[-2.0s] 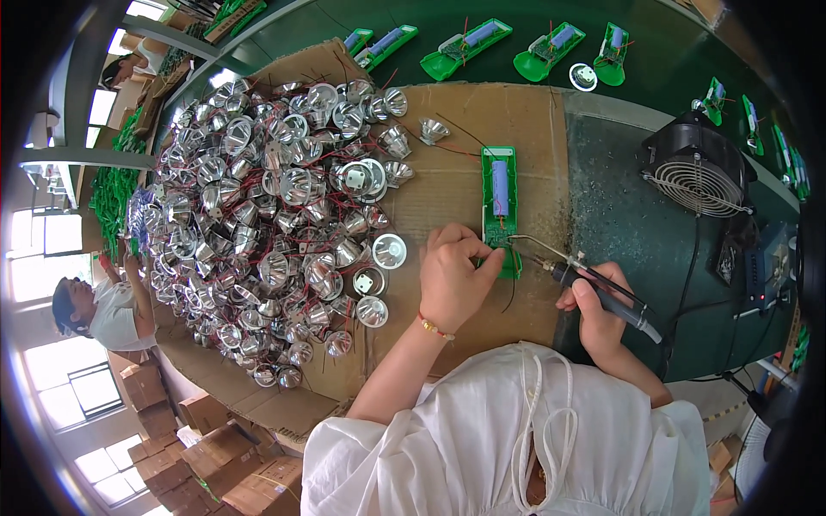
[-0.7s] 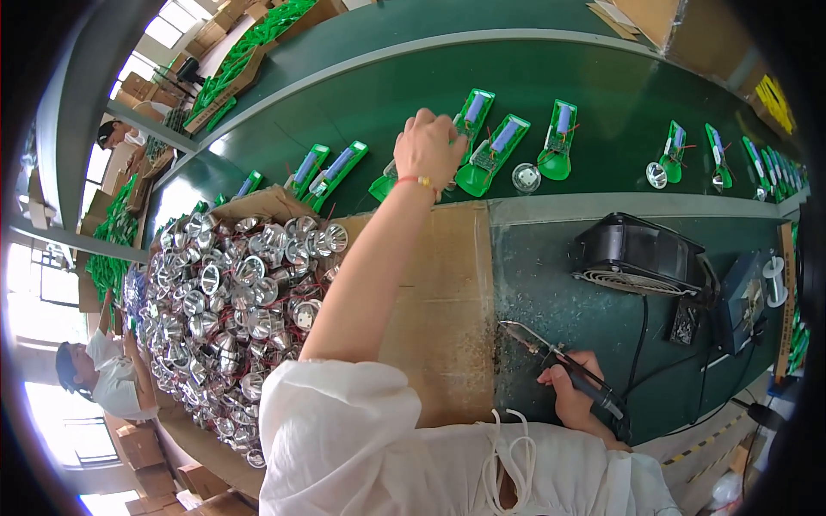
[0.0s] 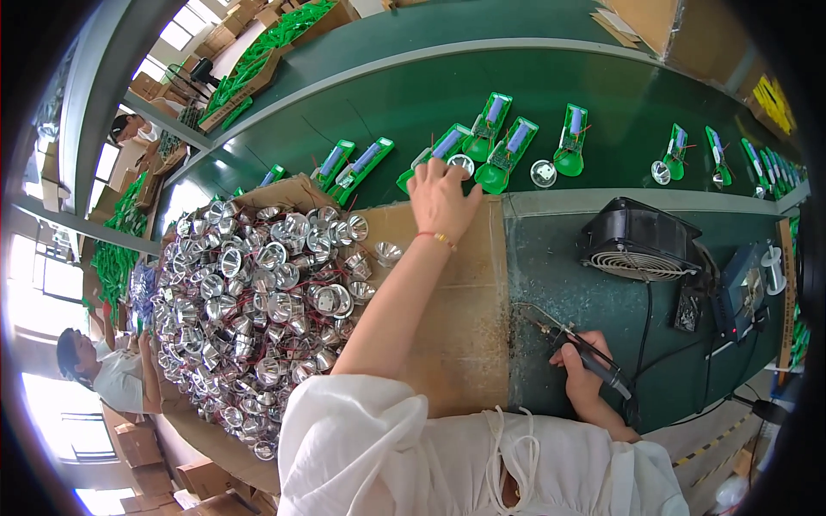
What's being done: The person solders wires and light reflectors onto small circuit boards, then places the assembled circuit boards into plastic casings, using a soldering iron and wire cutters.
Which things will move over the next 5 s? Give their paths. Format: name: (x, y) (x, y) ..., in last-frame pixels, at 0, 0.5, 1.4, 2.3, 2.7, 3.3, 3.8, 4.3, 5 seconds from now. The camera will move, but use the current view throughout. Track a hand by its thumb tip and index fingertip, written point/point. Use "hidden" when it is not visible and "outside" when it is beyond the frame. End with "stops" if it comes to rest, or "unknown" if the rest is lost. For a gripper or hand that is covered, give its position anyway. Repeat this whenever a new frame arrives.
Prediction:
soldering iron: (587, 357) (587, 358) (553, 386) (560, 380) (551, 379) (560, 378) (559, 376) (555, 372) (551, 372)
green casing with battery and circuit board: (507, 154) (492, 222) (475, 304) stops
silver reflector with wires: (388, 254) (388, 254) (433, 370) hidden hidden hidden (426, 358) (432, 363) hidden
left hand: (476, 184)/(465, 176) (468, 249)/(461, 248) (445, 343)/(442, 340) (460, 339)/(452, 340) (460, 338)/(452, 339) (461, 356)/(458, 343) (453, 348)/(447, 345) (448, 339)/(442, 339) (456, 334)/(451, 336)
right hand: (565, 343)/(572, 341) (568, 347)/(573, 343) (526, 378)/(537, 367) (535, 368)/(544, 361) (529, 368)/(538, 362) (536, 368)/(544, 361) (532, 366)/(540, 359) (531, 362)/(538, 354) (526, 361)/(535, 355)

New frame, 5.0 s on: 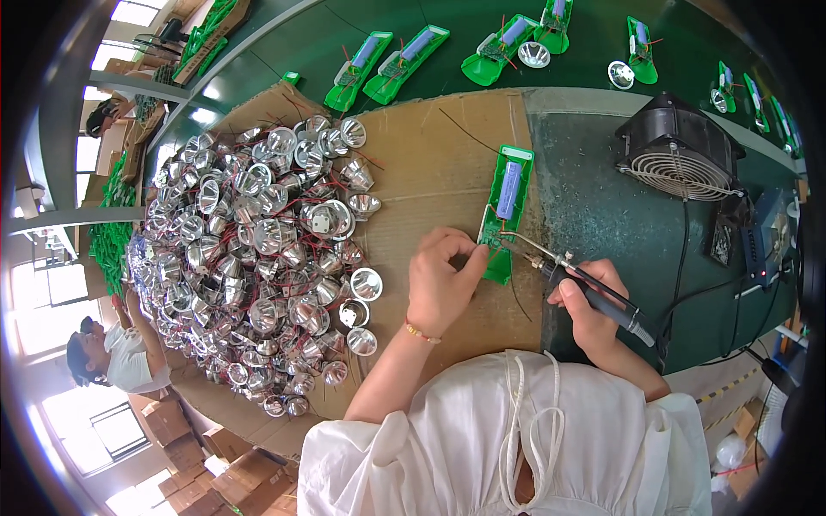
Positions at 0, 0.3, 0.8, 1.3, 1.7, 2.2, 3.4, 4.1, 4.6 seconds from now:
soldering iron: (594, 294) (590, 295) (608, 297) (625, 283) (623, 280) (627, 272) (614, 312) (587, 308) (593, 303)
green casing with battery and circuit board: (506, 210) (506, 210) (506, 210) (506, 115) (503, 2) (518, 17) stops
silver reflector with wires: hidden hidden hidden (501, 188) (500, 128) (495, 65) stops
left hand: (482, 249)/(475, 252) (482, 248)/(476, 251) (481, 247)/(474, 251) (466, 164)/(460, 167) (489, 51)/(479, 40) (445, 222)/(427, 218) (261, 211)/(267, 211) (471, 272)/(464, 276) (470, 272)/(463, 277)
right hand: (566, 280)/(574, 273) (565, 280)/(572, 274) (584, 281)/(591, 273) (603, 262)/(609, 258) (599, 264)/(605, 260) (608, 255)/(611, 254) (590, 295)/(595, 288) (557, 296)/(566, 288) (562, 286)/(568, 281)

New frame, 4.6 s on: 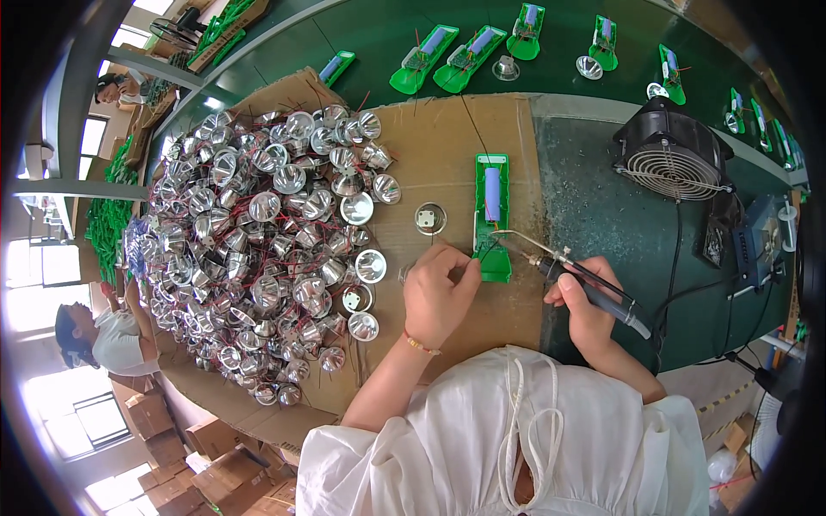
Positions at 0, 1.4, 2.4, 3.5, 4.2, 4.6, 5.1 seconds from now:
soldering iron: (591, 292) (606, 293) (595, 299) (590, 299) (610, 296) (626, 279) (614, 279)
green casing with battery and circuit board: (492, 217) (492, 217) (492, 217) (492, 217) (492, 217) (497, 191) (440, 17)
silver reflector with wires: hidden (448, 309) hidden (475, 308) (479, 308) (516, 264) (478, 154)
left hand: (473, 260)/(466, 266) (476, 293)/(468, 271) (476, 256)/(470, 254) (484, 264)/(479, 264) (483, 262)/(477, 262) (473, 231)/(471, 232) (449, 41)/(440, 34)
right hand: (561, 275)/(566, 271) (581, 276)/(583, 272) (565, 286)/(572, 278) (563, 287)/(571, 282) (584, 279)/(592, 273) (605, 259)/(610, 256) (597, 264)/(604, 261)

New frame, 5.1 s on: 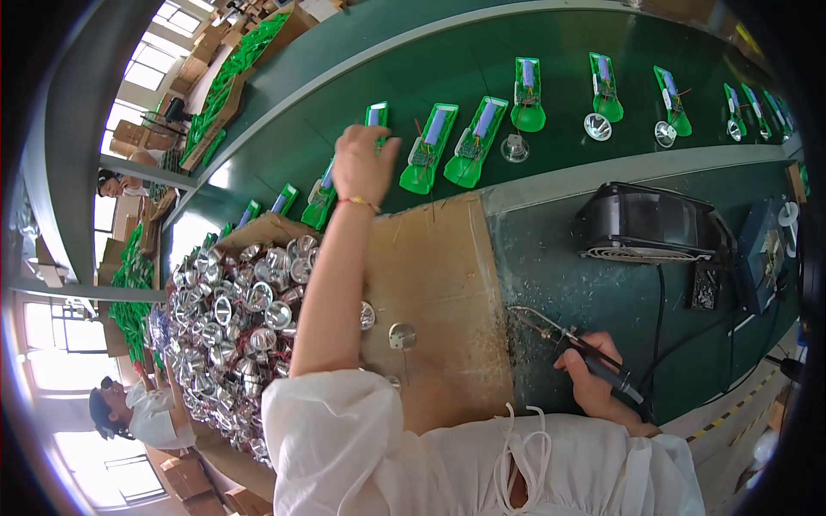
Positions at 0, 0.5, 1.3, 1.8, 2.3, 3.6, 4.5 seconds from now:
soldering iron: (589, 360) (601, 354) (597, 368) (559, 382) (557, 383) (557, 373) (599, 362)
green casing with battery and circuit board: (376, 126) (386, 148) stops
green casing with battery and circuit board: (475, 142) (465, 246) (464, 309) (464, 309) (464, 309) (464, 309) (454, 320)
silver reflector with wires: (430, 318) (409, 222) stops
silver reflector with wires: (401, 337) hidden hidden hidden hidden hidden (448, 408)
left hand: (396, 143)/(386, 136) (446, 283)/(439, 283) (413, 345)/(408, 346) (450, 347)/(443, 350) (457, 345)/(449, 349) (454, 344)/(448, 349) (450, 346)/(442, 347)
right hand: (569, 349)/(578, 343) (578, 341)/(584, 335) (577, 353)/(581, 347) (529, 375)/(541, 364) (528, 375)/(539, 365) (524, 366)/(533, 359) (574, 349)/(579, 344)

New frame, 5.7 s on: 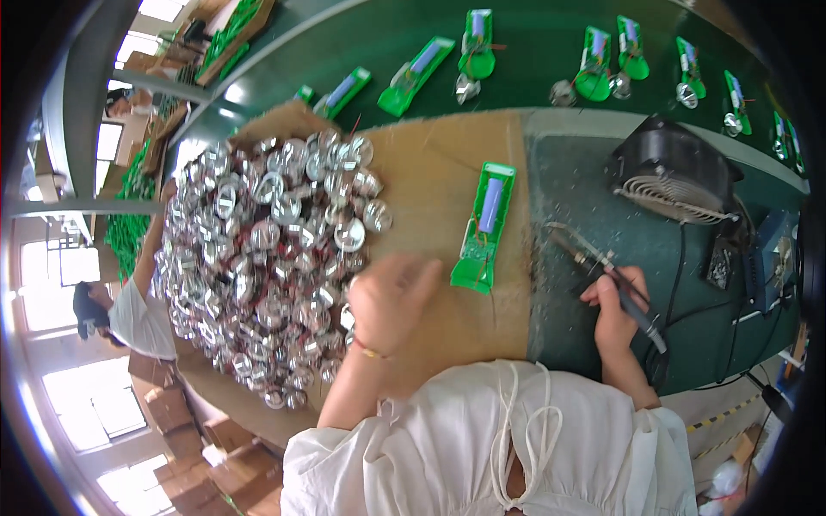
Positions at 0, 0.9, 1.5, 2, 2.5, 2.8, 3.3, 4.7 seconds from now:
soldering iron: (623, 294) (606, 325) (571, 325) (561, 334) (574, 329) (568, 325) (564, 315) (601, 314)
silver reflector with wires: hidden (427, 317) (439, 285) (442, 283) (441, 284) (440, 285) (438, 281) (573, 96)
left hand: (429, 264)/(416, 264) (435, 289)/(432, 279) (462, 267)/(457, 268) (465, 265)/(459, 269) (465, 265)/(459, 269) (464, 264)/(458, 268) (464, 265)/(459, 268) (481, 70)/(443, 56)
right hand: (602, 276)/(606, 273) (580, 307)/(589, 300) (540, 310)/(552, 303) (532, 315)/(546, 307) (542, 313)/(556, 304) (540, 313)/(552, 303) (537, 304)/(545, 295) (576, 294)/(584, 290)

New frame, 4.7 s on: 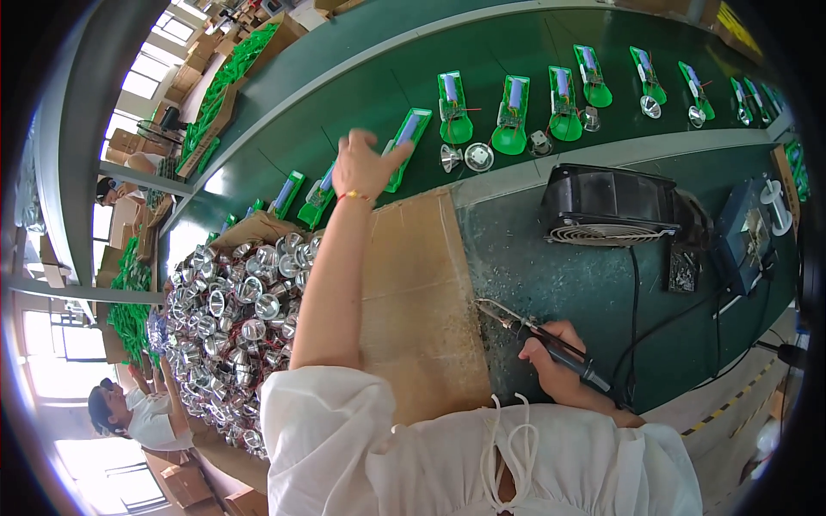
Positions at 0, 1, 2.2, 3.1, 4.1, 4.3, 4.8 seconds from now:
soldering iron: (560, 352) (567, 353) (528, 369) (541, 369) (528, 370) (535, 367) (541, 364)
silver reflector with wires: hidden (311, 288) (413, 349) (399, 359) (415, 352) hidden hidden
left hand: (410, 149)/(376, 142) (323, 289)/(320, 288) (430, 340)/(425, 338) (417, 345)/(401, 338) (431, 341)/(428, 341) stops
right hand: (531, 339)/(539, 334) (542, 338)/(545, 333) (497, 363)/(507, 354) (508, 359)/(519, 351) (499, 361)/(508, 354) (507, 357)/(517, 349) (511, 356)/(520, 348)

